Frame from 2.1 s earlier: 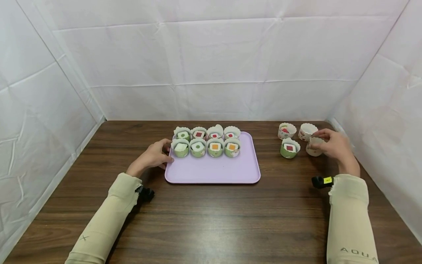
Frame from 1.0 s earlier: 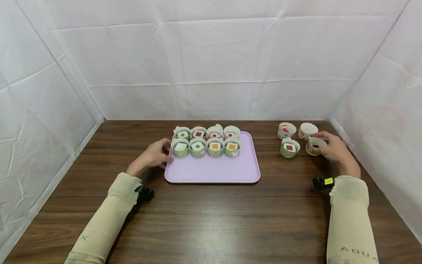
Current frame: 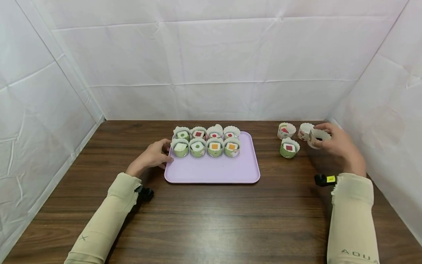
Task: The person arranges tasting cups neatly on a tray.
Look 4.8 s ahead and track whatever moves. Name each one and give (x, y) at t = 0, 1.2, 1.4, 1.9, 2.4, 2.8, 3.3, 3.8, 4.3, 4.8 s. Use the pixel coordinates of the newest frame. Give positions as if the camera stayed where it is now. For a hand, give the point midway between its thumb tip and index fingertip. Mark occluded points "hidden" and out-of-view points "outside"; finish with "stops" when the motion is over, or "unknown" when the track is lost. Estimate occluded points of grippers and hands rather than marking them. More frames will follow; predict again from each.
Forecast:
pale paper cup with black-centered sushi: (319, 139) (274, 129) (259, 134) (224, 146) (192, 155) (178, 161) stops
right hand: (311, 135) (267, 127) (253, 133) (220, 144) (190, 154) (178, 159) (180, 159) (181, 159) (184, 154) (217, 145)

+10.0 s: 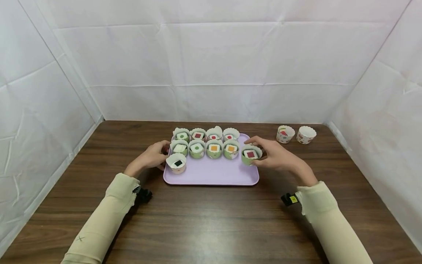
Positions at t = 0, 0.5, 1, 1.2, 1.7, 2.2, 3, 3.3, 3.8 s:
green paper cup with red-centered sushi: (251, 155) (236, 158) (212, 156) (203, 157) (196, 158) (194, 161) stops
right hand: (249, 153) (235, 156) (211, 154) (203, 155) (196, 156) (195, 160) (195, 160) (195, 159) (200, 153)

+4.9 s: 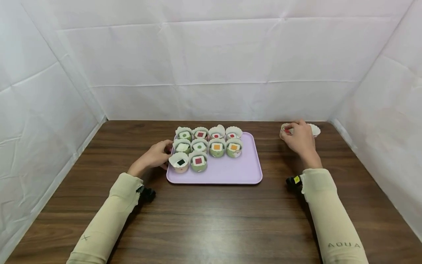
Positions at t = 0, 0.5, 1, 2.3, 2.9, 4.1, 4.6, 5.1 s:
floral paper cup with red-topped sushi: (287, 132) (287, 135) (288, 137) (287, 136) (277, 139) (234, 158) (221, 159) (218, 162)
right hand: (282, 131) (285, 138) (285, 140) (285, 132) (273, 135) (232, 158) (219, 157) (218, 159)

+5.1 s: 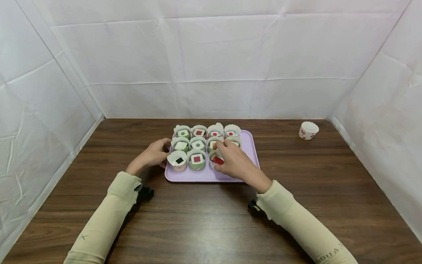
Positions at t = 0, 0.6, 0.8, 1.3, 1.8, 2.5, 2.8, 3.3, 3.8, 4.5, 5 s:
white floral paper cup: (309, 131) (309, 131) (309, 131) (309, 131) (309, 131) (309, 131) (307, 131) (308, 136) (307, 142) (307, 138) (303, 138)
right hand: (216, 158) (216, 157) (216, 157) (217, 154) (243, 131) (299, 120) (306, 127) (306, 137) (305, 143) (306, 131) (300, 131)

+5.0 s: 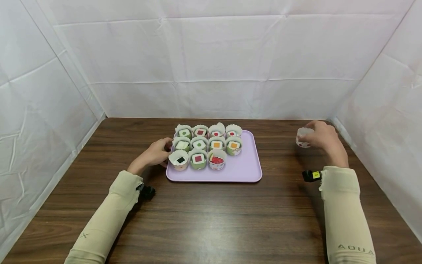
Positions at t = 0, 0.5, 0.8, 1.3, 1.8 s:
white floral paper cup: (305, 138) (284, 140) (264, 146) (244, 155) (236, 160)
right hand: (301, 131) (279, 135) (260, 143) (242, 152) (236, 153)

